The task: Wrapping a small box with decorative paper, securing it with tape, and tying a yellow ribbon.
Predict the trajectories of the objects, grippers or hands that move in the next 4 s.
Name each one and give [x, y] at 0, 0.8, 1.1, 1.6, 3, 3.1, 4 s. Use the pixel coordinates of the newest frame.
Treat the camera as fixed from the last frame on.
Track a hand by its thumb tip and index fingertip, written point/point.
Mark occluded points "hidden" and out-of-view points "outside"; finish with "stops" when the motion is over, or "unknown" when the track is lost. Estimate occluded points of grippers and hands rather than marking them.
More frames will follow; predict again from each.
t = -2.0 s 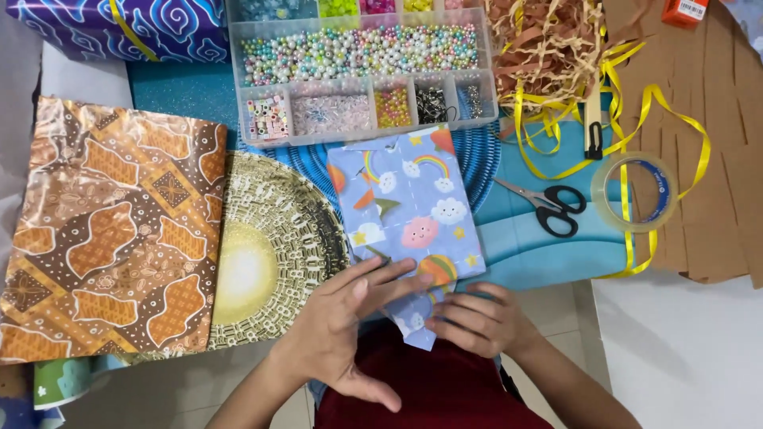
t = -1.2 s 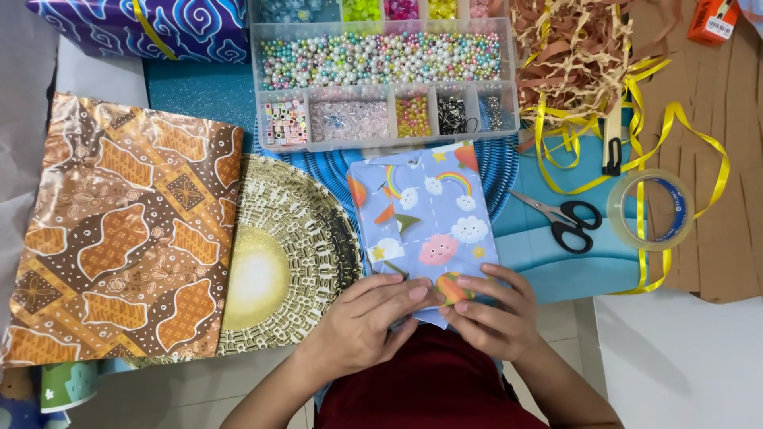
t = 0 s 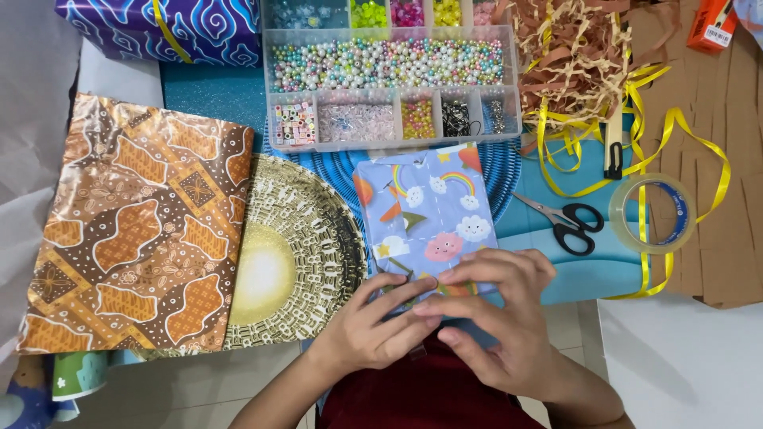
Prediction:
left hand: [427, 324]/[435, 320] [433, 309]/[425, 304] [434, 308]/[419, 309] [432, 311]/[421, 312] [423, 316]/[423, 312] [424, 315]/[423, 314] [379, 290]/[365, 253]
right hand: [447, 324]/[426, 305] [448, 294]/[455, 295] [445, 287]/[450, 286] [441, 285]/[448, 281] [441, 286]/[457, 261] [439, 286]/[470, 238] [478, 284]/[500, 261]

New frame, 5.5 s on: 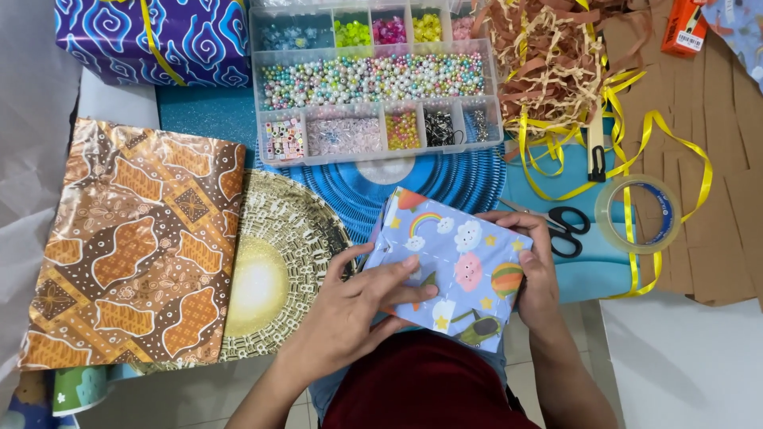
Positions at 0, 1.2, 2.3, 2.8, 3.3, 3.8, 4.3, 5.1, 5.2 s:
small box wrapped in light blue cartoon paper: [447, 269] [438, 280] [433, 273] [429, 273] [434, 270] [445, 268] stops
length of yellow ribbon: [702, 156] [702, 156] [702, 156] [702, 156] [702, 156] [702, 156] outside [442, 205] [450, 188]
left hand: [417, 318]/[410, 265] [360, 311]/[316, 243] [333, 261]/[342, 196] [337, 267]/[339, 201] [342, 258]/[334, 196] [315, 316]/[305, 271] [417, 331]/[424, 308] [361, 254]/[352, 268] [347, 245]/[342, 261]
right hand: [520, 249]/[502, 228] [508, 272]/[500, 233] [546, 248]/[506, 187] [536, 249]/[500, 184] [533, 236]/[503, 179] [533, 198]/[552, 191] outside [526, 237]/[539, 210] [489, 291]/[508, 237]

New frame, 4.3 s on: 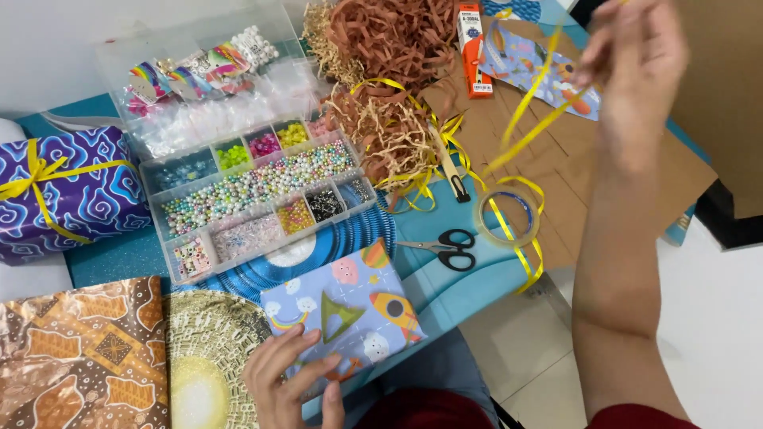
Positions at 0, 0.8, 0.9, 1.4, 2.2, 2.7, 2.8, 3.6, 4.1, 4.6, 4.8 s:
small box wrapped in light blue cartoon paper: [341, 316] [341, 316] [339, 319] [399, 357] [302, 347] [293, 347] stops
length of yellow ribbon: [554, 113] [349, 265] [351, 248] [358, 282] [383, 301] [364, 300] [374, 314] [390, 296] [347, 295] [333, 294] [341, 267]
left hand: [329, 380]/[333, 357] [274, 331]/[272, 347] [262, 328]/[264, 344] [263, 342]/[258, 360] [236, 386]/[233, 395] [309, 355]/[300, 318] [311, 355]/[296, 308] [293, 356]/[302, 360] [272, 348]/[294, 349] [312, 345]/[314, 341] [310, 341]/[313, 337]
right hand: [612, 18]/[597, 27] [387, 269]/[391, 245] [385, 322]/[380, 274] [461, 374]/[402, 321] [369, 363]/[322, 312] [403, 311]/[395, 286] [403, 303]/[404, 294] [471, 228]/[465, 231] [307, 279]/[310, 278] [272, 284]/[266, 259] [347, 285]/[342, 260]

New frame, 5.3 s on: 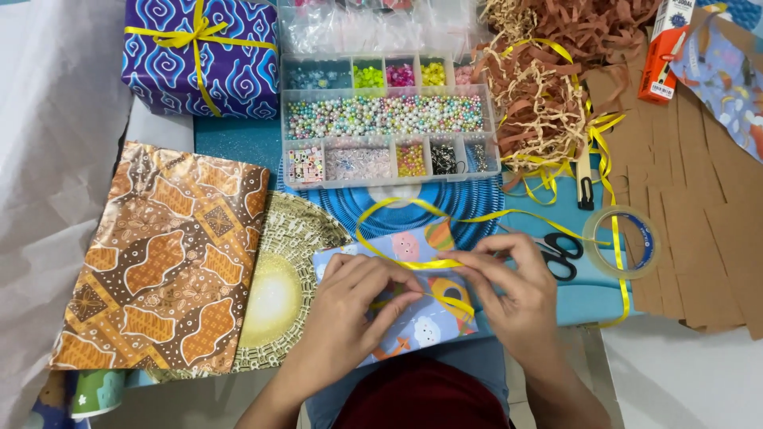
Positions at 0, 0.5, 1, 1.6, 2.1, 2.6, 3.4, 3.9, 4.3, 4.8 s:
length of yellow ribbon: [417, 265] [422, 277] [424, 275] [410, 278] [404, 267] [399, 276] [406, 276] [408, 276] [412, 277] [416, 270]
left hand: [417, 296]/[414, 292] [423, 285]/[408, 269] [415, 281]/[400, 276] [408, 293]/[401, 284] [408, 286]/[400, 277] [410, 295]/[399, 291] [415, 289]/[397, 287] [419, 292]/[406, 286] [418, 292]/[403, 285] [417, 285]/[413, 280]
right hand: [462, 262]/[448, 249] [423, 289]/[426, 272] [427, 278]/[422, 273] [425, 276]/[420, 271] [420, 279]/[414, 272] [425, 265]/[418, 261] [442, 253]/[381, 272] [416, 279]/[407, 245] [422, 250]/[388, 244] [422, 273]/[426, 277]

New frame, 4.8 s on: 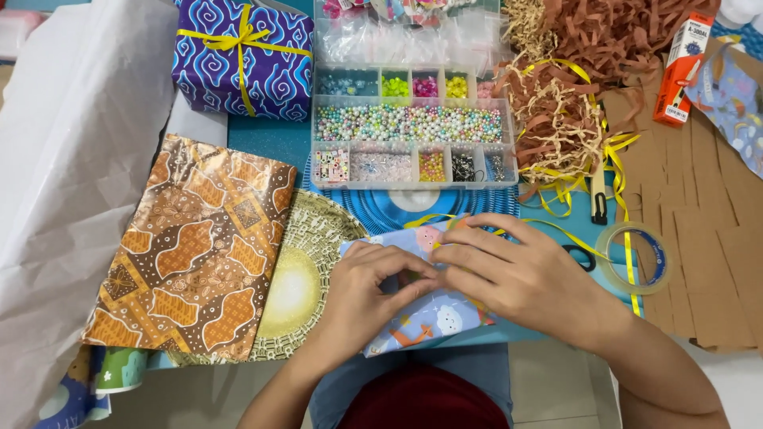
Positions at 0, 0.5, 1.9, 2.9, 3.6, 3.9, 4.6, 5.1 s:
length of yellow ribbon: [436, 267] [444, 271] [419, 285] [417, 281] stops
left hand: [435, 283]/[431, 278] [436, 284]/[432, 274] [418, 263]/[401, 261] [411, 254]/[398, 252] [411, 253]/[401, 253] [412, 253]/[401, 251] [412, 254]/[399, 251] [422, 245]/[405, 245]
right hand: [444, 268]/[447, 273] [449, 301]/[471, 286] [443, 361]/[448, 359] [462, 354]/[442, 345] [489, 363]/[467, 373] [453, 393]/[459, 394] [447, 352]/[439, 347] [444, 377]/[447, 373]

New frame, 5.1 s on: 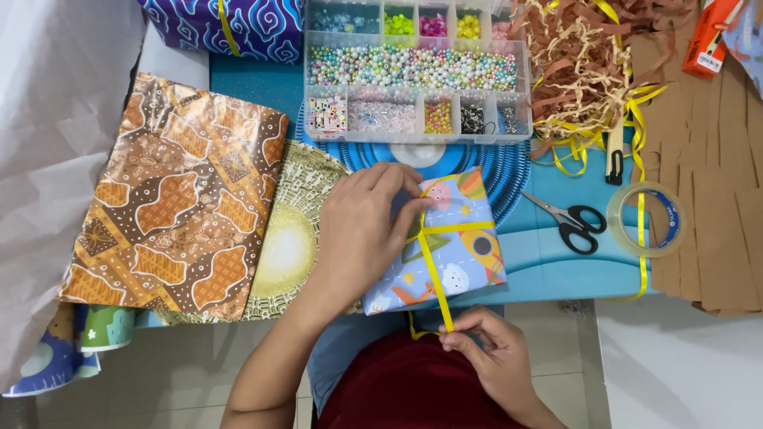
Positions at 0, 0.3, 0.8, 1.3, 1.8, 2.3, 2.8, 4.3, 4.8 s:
small box wrapped in light blue cartoon paper: [428, 241] [428, 241] [428, 241] [425, 238] [418, 279] [431, 294] [449, 277] [439, 258] [438, 257]
length of yellow ribbon: [423, 234] [432, 238] [429, 236] [401, 243] [395, 265] [411, 266] [441, 252] [466, 222] [443, 224]
left hand: [430, 196]/[411, 197] [442, 206]/[430, 200] [423, 193]/[426, 189] [390, 204]/[386, 205] [395, 212]/[390, 217] [446, 236]/[442, 234] [464, 240]/[457, 229] [467, 226]/[457, 224] [447, 227]/[421, 231]
right hand: [447, 335]/[449, 331] [435, 343]/[439, 342] [440, 339]/[446, 339] [434, 321]/[445, 319] [456, 265]/[462, 255] [480, 213]/[473, 211] [526, 213]/[505, 211] [468, 220]/[474, 214] [466, 230]/[457, 212]

